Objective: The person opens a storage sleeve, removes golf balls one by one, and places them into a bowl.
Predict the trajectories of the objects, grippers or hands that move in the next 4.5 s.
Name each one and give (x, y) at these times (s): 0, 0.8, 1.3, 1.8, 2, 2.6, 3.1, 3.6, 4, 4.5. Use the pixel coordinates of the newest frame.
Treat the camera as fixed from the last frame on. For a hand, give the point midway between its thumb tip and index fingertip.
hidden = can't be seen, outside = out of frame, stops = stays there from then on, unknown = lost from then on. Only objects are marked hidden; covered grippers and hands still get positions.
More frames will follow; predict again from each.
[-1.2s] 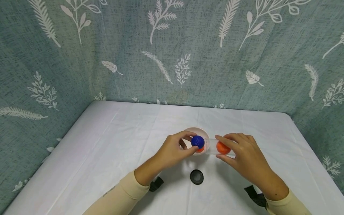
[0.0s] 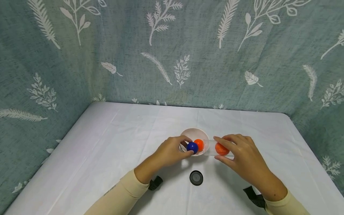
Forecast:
orange golf ball: (222, 148) (222, 148) (224, 148) (228, 150) (227, 150) (224, 150) (222, 151) (212, 150) stops
left hand: (189, 148) (189, 147) (196, 145) (202, 150) (201, 150) (201, 151) (200, 151) (200, 150) (198, 147) (198, 147)

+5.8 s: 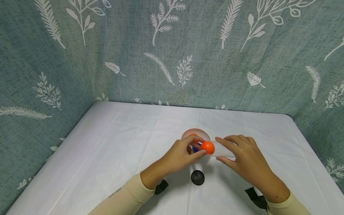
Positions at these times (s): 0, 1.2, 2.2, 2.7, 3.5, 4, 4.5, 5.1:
orange golf ball: (207, 148) (206, 148) (202, 146) (196, 142) (193, 142) (191, 143) (192, 147) (193, 148)
left hand: (201, 147) (201, 149) (197, 146) (192, 142) (188, 142) (187, 144) (189, 146) (190, 147)

